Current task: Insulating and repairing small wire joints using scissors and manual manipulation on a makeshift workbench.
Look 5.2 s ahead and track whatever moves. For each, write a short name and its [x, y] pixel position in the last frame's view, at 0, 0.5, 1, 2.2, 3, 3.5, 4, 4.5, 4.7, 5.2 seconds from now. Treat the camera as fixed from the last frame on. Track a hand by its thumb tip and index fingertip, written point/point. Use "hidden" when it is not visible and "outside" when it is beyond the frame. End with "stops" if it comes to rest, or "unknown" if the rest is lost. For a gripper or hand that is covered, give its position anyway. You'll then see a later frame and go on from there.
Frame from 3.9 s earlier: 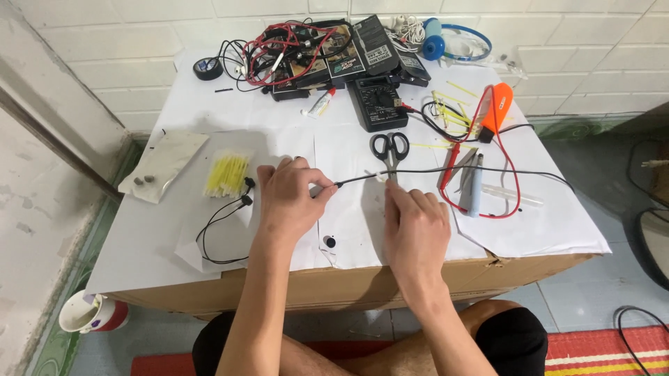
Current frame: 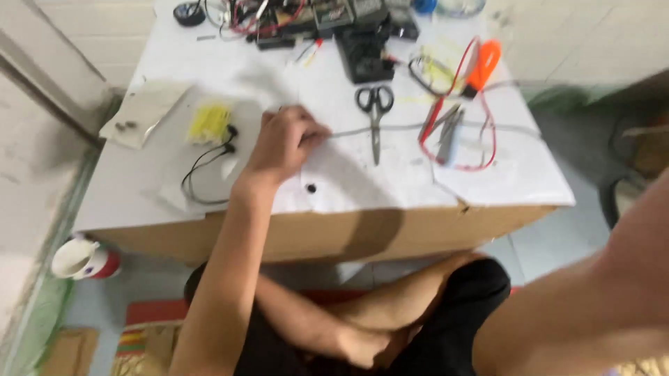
black wired earphones: [332, 135] [318, 153] [311, 154] [327, 153] [325, 151] [334, 153] stops
yellow cotton swab: hidden hidden [354, 149] [348, 158] [348, 161] [349, 160] [356, 154] [344, 159] [351, 156] [357, 156]
left hand: [323, 134]/[328, 133] [301, 151]/[313, 155] [304, 158]/[308, 151] [321, 153]/[317, 151] [316, 150]/[313, 151] [323, 152]/[320, 151] [326, 146]/[321, 148] [328, 150]/[324, 151] [324, 149]/[322, 151] [322, 149]/[321, 149]

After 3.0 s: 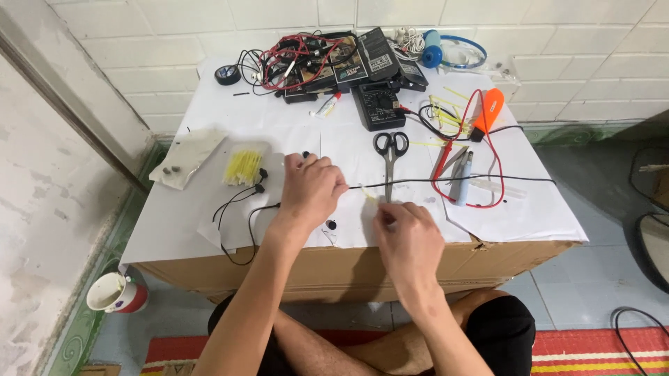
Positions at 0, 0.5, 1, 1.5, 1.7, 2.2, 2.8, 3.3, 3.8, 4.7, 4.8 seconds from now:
black wired earphones: [350, 188] [358, 190] [358, 184] [360, 188] [357, 187] [355, 187] [362, 186] [364, 184] [358, 182] stops
yellow cotton swab: [371, 196] [372, 195] [378, 190] [368, 195] [374, 192] [379, 192] [380, 192] [383, 190] [378, 185] stops
left hand: [342, 188]/[339, 189] [348, 189]/[345, 189] [351, 184]/[347, 186] [353, 188]/[349, 189] [349, 187]/[347, 188] [348, 187]/[346, 187] [356, 188]/[351, 186] [357, 186]/[354, 186] [355, 188]/[353, 184] [353, 186]/[352, 192] [351, 185]/[350, 196]
right hand: [382, 216]/[382, 212] [383, 213]/[380, 208] [390, 208]/[389, 205] [379, 210]/[377, 206] [389, 210]/[387, 204] [392, 210]/[391, 204] [389, 214]/[388, 208] [396, 208]/[395, 204] [389, 203]/[389, 199] stops

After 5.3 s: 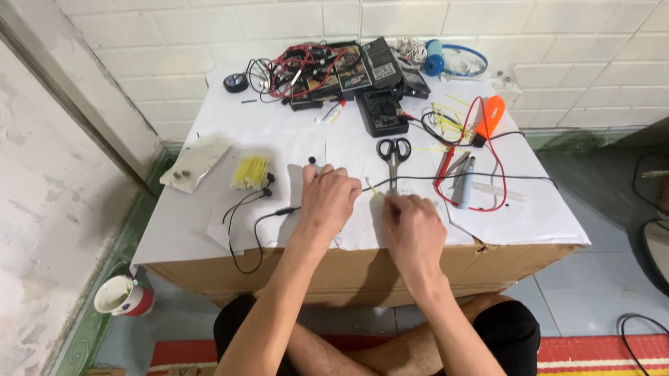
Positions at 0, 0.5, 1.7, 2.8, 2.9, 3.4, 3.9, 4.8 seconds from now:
black wired earphones: [363, 190] [361, 193] [348, 192] [373, 187] [369, 189] [333, 187] [346, 189] [355, 185]
left hand: [354, 191]/[354, 201] [354, 192]/[356, 197] [339, 191]/[339, 193] [365, 189]/[362, 190] [363, 187]/[361, 189] [332, 186]/[329, 187] [340, 188]/[337, 190] [350, 184]/[348, 188]

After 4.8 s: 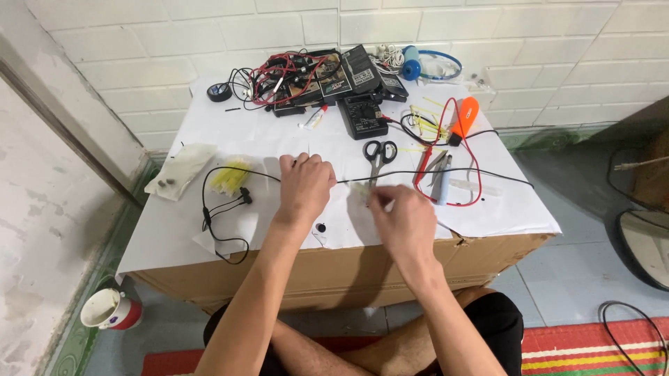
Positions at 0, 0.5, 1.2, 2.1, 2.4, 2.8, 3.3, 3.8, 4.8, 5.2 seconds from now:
black wired earphones: [337, 182] [352, 184] [342, 186] [348, 175] [348, 175] [345, 183] [346, 181] [352, 183] [341, 191] [341, 194]
yellow cotton swab: [361, 188] [365, 187] [377, 190] [374, 187] [369, 180] [358, 184] [365, 183] [365, 186] [368, 192] [361, 197]
left hand: [332, 181]/[330, 184] [345, 183]/[343, 185] [340, 183]/[337, 185] [346, 181]/[343, 180] [346, 178]/[345, 175] [343, 183]/[340, 182] [348, 180]/[347, 181] [348, 182]/[347, 181] [334, 187]/[334, 193] [334, 189]/[329, 194]
right hand: [375, 195]/[373, 193] [380, 200]/[379, 197] [386, 201]/[385, 198] [383, 201]/[383, 197] [381, 196]/[380, 194] [372, 196]/[372, 191] [377, 198]/[375, 197] [378, 200]/[376, 198] [380, 206]/[378, 204] [371, 214]/[368, 210]

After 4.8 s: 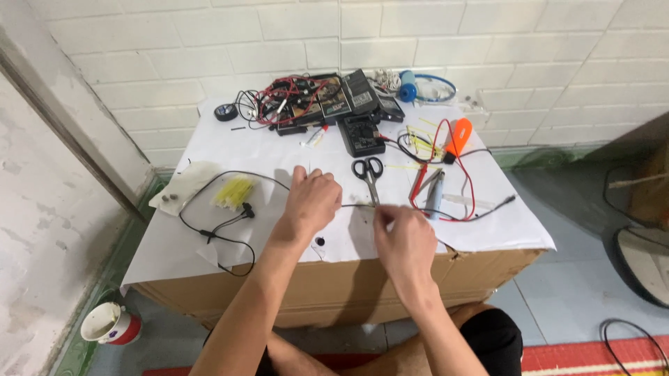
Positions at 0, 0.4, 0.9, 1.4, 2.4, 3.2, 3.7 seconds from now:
black wired earphones: [341, 206] [340, 209] [325, 209] [331, 210] [328, 211] [312, 214] [337, 215]
yellow cotton swab: [367, 207] [359, 212] [361, 209] [359, 213] [358, 208] [362, 213] [355, 220]
left hand: [334, 202]/[334, 208] [334, 204]/[329, 209] [321, 208]/[316, 210] [335, 207]/[328, 213] [326, 211]/[323, 217] [309, 211]/[304, 206] [337, 212]/[334, 217]
right hand: [378, 221]/[377, 219] [369, 228]/[367, 224] [373, 224]/[372, 220] [369, 225]/[370, 221] [368, 223]/[368, 221] [375, 223]/[371, 219] [361, 241]/[359, 238]

